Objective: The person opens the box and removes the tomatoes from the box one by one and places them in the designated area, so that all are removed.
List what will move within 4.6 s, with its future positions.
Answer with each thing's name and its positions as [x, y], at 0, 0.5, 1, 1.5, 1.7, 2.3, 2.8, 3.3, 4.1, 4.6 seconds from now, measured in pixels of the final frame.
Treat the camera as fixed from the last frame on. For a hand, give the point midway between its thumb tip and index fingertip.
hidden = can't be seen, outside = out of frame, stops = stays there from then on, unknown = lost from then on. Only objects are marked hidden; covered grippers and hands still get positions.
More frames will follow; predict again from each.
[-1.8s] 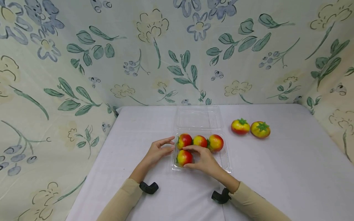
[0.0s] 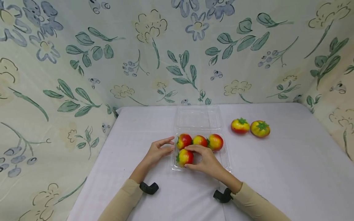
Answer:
red and yellow tomato: [185, 158] [186, 156] [187, 155] [189, 152] [191, 151] [197, 148] [203, 145] [209, 143] [220, 139] [228, 137]
right hand: [187, 158] [189, 156] [192, 155] [197, 153] [199, 151] [206, 148] [212, 145] [218, 143] [231, 139] [238, 137]

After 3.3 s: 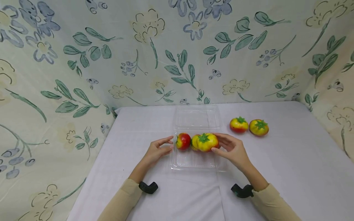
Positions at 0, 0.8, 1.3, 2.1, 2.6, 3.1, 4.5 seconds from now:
red and yellow tomato: [207, 142] [219, 138] [227, 136] [238, 135] [243, 134] [250, 134] [271, 131]
right hand: [217, 142] [229, 138] [237, 136] [248, 136] [253, 135] [260, 135] [283, 133]

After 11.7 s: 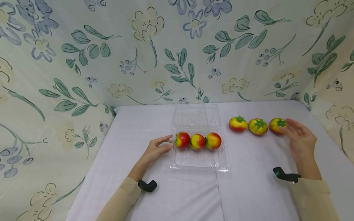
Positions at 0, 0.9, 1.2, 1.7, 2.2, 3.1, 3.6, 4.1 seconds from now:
right hand: [290, 123] [261, 126] [252, 127] [234, 131] [225, 133] [217, 138] [215, 140] [215, 141]

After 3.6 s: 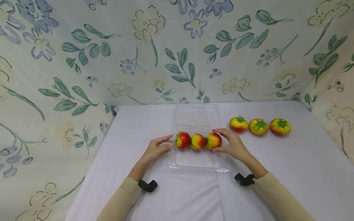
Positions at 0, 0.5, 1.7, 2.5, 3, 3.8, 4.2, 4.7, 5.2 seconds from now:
red and yellow tomato: [213, 141] [214, 141] [214, 140] [216, 137] [217, 138] [218, 138] [220, 136] [224, 135] [229, 134]
right hand: [216, 140] [215, 142] [217, 140] [221, 137] [222, 137] [225, 137] [227, 136] [232, 135] [237, 134]

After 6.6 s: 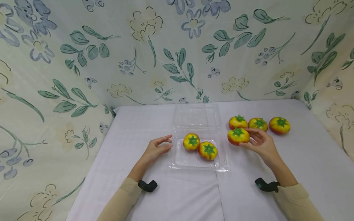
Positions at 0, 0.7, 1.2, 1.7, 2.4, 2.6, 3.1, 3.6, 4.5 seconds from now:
red and yellow tomato: [238, 136] [241, 139] [242, 141] [242, 142] [243, 144] stops
right hand: [247, 136] [250, 138] [250, 140] [251, 142] [251, 144] [252, 144] [253, 145] [256, 144] [256, 137]

